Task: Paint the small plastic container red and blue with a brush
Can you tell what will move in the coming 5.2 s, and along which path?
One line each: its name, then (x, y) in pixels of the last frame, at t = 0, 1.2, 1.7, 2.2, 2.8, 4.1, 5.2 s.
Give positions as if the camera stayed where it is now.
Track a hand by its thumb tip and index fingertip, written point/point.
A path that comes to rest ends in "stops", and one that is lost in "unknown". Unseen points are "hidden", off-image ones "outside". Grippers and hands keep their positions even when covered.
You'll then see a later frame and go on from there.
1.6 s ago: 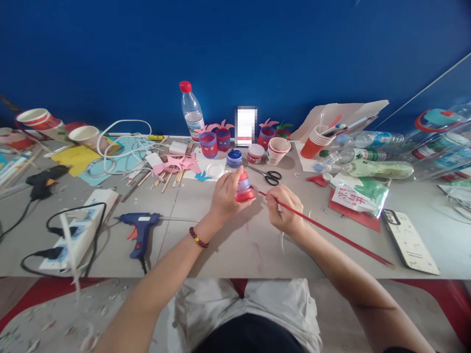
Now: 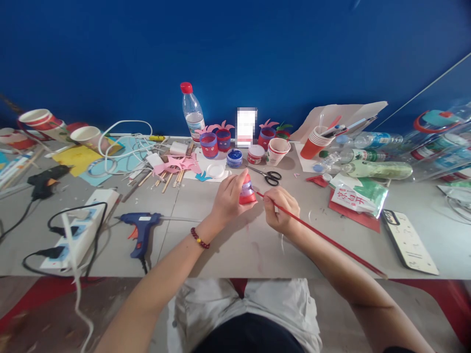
long red paintbrush: (316, 231) (327, 215) (323, 236) (342, 195) (320, 246) (322, 242) (316, 247)
right hand: (268, 198)/(262, 201) (277, 190)/(272, 194) (263, 205)/(258, 208) (286, 182)/(281, 186) (267, 204)/(261, 207) (264, 205)/(257, 208) (260, 208)/(254, 210)

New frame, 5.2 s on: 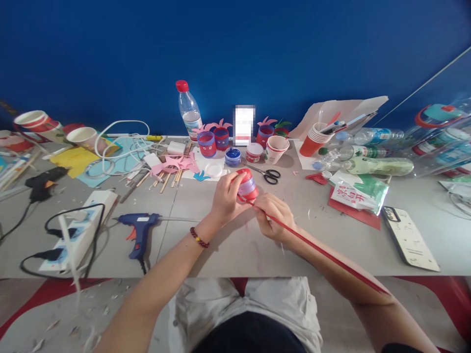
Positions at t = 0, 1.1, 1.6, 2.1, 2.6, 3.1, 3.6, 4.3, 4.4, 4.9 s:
long red paintbrush: (315, 246) (315, 245) (330, 226) (342, 224) (353, 221) (341, 212) (342, 213) (340, 215) (340, 207) (323, 238)
left hand: (254, 195)/(246, 173) (250, 192)/(241, 170) (252, 192)/(240, 170) (251, 197)/(241, 169) (246, 193)/(242, 170) stops
right hand: (259, 207)/(252, 210) (262, 204)/(255, 206) (273, 193)/(267, 198) (282, 186)/(275, 190) (284, 189)/(277, 191) (276, 190)/(271, 194) (281, 186)/(276, 190) (279, 188)/(273, 192) (283, 184)/(277, 188) (266, 201)/(260, 203)

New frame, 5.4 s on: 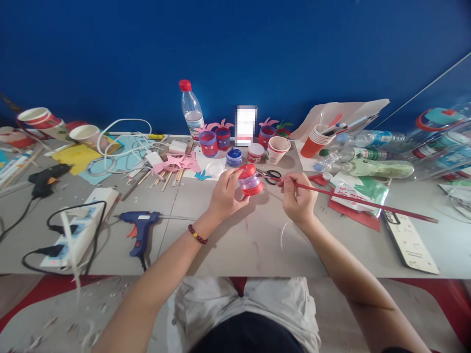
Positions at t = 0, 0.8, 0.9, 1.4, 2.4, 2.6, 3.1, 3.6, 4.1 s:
long red paintbrush: (347, 198) (327, 220) (326, 214) (332, 204) (336, 202) (330, 216) (329, 216) (331, 201) (290, 194)
right hand: (285, 180)/(280, 184) (269, 194)/(263, 197) (271, 192)/(265, 195) (282, 181)/(277, 184) (285, 181)/(279, 185) (277, 187)/(272, 190) (271, 194)/(266, 198) (284, 179)/(278, 182) (263, 197)/(274, 173)

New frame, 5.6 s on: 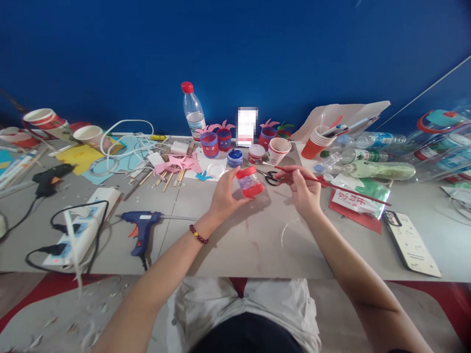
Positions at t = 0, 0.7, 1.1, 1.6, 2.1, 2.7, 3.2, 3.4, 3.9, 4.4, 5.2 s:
long red paintbrush: (327, 183) (313, 176) (328, 173) (323, 204) (330, 185) (321, 213) (330, 189) (335, 185) (348, 157) (273, 126) (261, 135)
left hand: (256, 199)/(240, 167) (256, 197)/(246, 169) (255, 197)/(243, 168) (255, 195)/(243, 168) (255, 195)/(242, 168) (253, 193)/(242, 168) (254, 194)/(242, 168) (255, 196)/(241, 167) (246, 191)/(239, 165) (243, 190)/(236, 167) (248, 191)/(238, 167)
right hand: (296, 170)/(285, 169) (281, 175)/(279, 180) (287, 170)/(287, 175) (269, 192)/(264, 192) (283, 177)/(280, 179) (268, 195)/(263, 194) (281, 178)/(279, 181) (288, 172)/(286, 175) (297, 148)/(290, 152) (250, 135)/(249, 139) (247, 143)/(246, 150)

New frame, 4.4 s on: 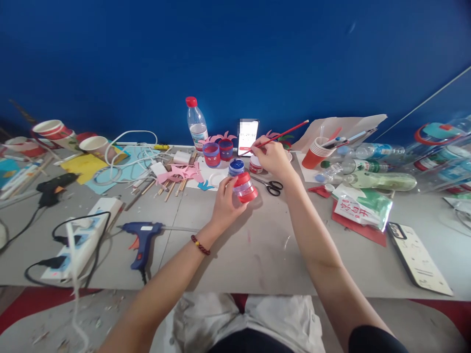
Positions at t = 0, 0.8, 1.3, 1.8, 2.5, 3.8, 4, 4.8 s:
long red paintbrush: (275, 138) (263, 146) stops
right hand: (253, 147)/(251, 151) (250, 154)/(248, 160) (249, 153)/(249, 161) (249, 154)/(247, 159) (249, 154)/(247, 159) (247, 153)/(244, 156) stops

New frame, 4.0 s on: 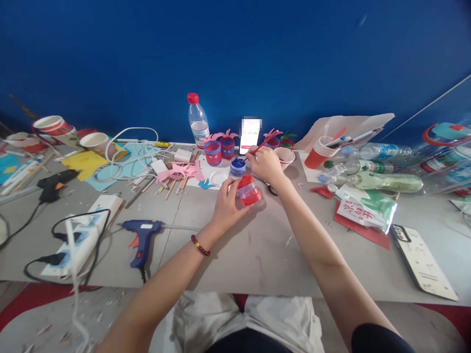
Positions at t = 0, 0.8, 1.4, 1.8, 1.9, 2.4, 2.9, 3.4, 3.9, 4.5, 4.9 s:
long red paintbrush: (261, 146) (261, 146) (261, 146) (259, 146) (258, 144) (264, 141) (336, 145) (312, 187) (313, 191) (312, 195) (324, 190)
left hand: (254, 204)/(243, 178) (254, 204)/(244, 178) (253, 204)/(244, 178) (253, 204)/(243, 178) (253, 204)/(244, 178) (253, 203)/(240, 176) (253, 203)/(239, 175) (256, 206)/(242, 178) (259, 211)/(248, 180) stops
right hand: (248, 153)/(247, 157) (247, 152)/(244, 155) (247, 153)/(246, 157) (247, 153)/(247, 157) (247, 153)/(247, 158) (248, 151)/(246, 157) (290, 140)/(288, 145) (294, 186)/(291, 190) (287, 190)/(286, 194) (285, 192)/(284, 196) (292, 187)/(290, 192)

